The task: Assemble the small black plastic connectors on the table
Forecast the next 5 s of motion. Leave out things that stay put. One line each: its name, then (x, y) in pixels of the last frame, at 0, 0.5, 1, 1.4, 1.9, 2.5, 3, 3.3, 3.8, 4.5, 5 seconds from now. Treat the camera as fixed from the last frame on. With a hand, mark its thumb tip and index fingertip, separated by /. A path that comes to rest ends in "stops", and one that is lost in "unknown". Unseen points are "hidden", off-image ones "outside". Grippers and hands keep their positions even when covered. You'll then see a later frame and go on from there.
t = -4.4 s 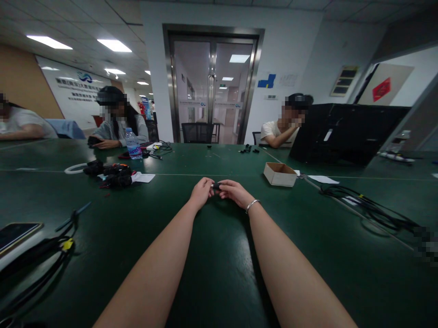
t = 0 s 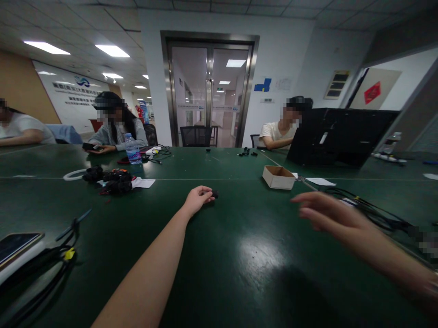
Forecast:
small black plastic connector: (214, 194) (210, 190) (213, 193) (214, 191) (213, 189) (212, 190) (212, 188) (210, 188) (210, 186) (219, 189) (220, 190)
left hand: (212, 193)/(212, 191) (209, 188)/(208, 186) (209, 184)/(211, 190) (207, 186)/(210, 188) (211, 189)/(209, 187) (210, 188)/(209, 189) (208, 184)/(206, 190) (206, 182)/(205, 191) (205, 183)/(205, 191) (221, 192)/(220, 183) (217, 187)/(216, 184)
right hand: (277, 214)/(271, 207) (210, 190)/(213, 187) (213, 198)/(215, 191) (212, 195)/(215, 190) (216, 186)/(217, 194) (215, 189)/(213, 190) (214, 193)/(212, 184) (215, 193)/(211, 186) (213, 191)/(211, 184) (224, 182)/(222, 192) (222, 182)/(222, 192)

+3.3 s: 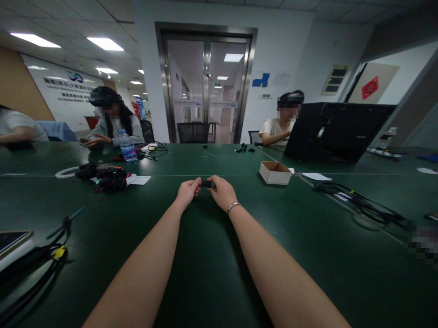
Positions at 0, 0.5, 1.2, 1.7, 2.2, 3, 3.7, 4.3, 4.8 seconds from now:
small black plastic connector: (206, 184) (206, 182) (215, 185) (215, 185) (212, 185) stops
left hand: (201, 178)/(201, 187) (201, 178)/(201, 186) (217, 187)/(215, 179) (212, 182)/(211, 180) (209, 183)/(209, 178) stops
right hand: (211, 189)/(207, 182) (208, 186)/(206, 180) (220, 178)/(218, 187) (218, 178)/(217, 187) (214, 179)/(216, 191) (212, 179)/(217, 191) (210, 180)/(211, 191) (211, 183)/(216, 185) (212, 185)/(214, 181)

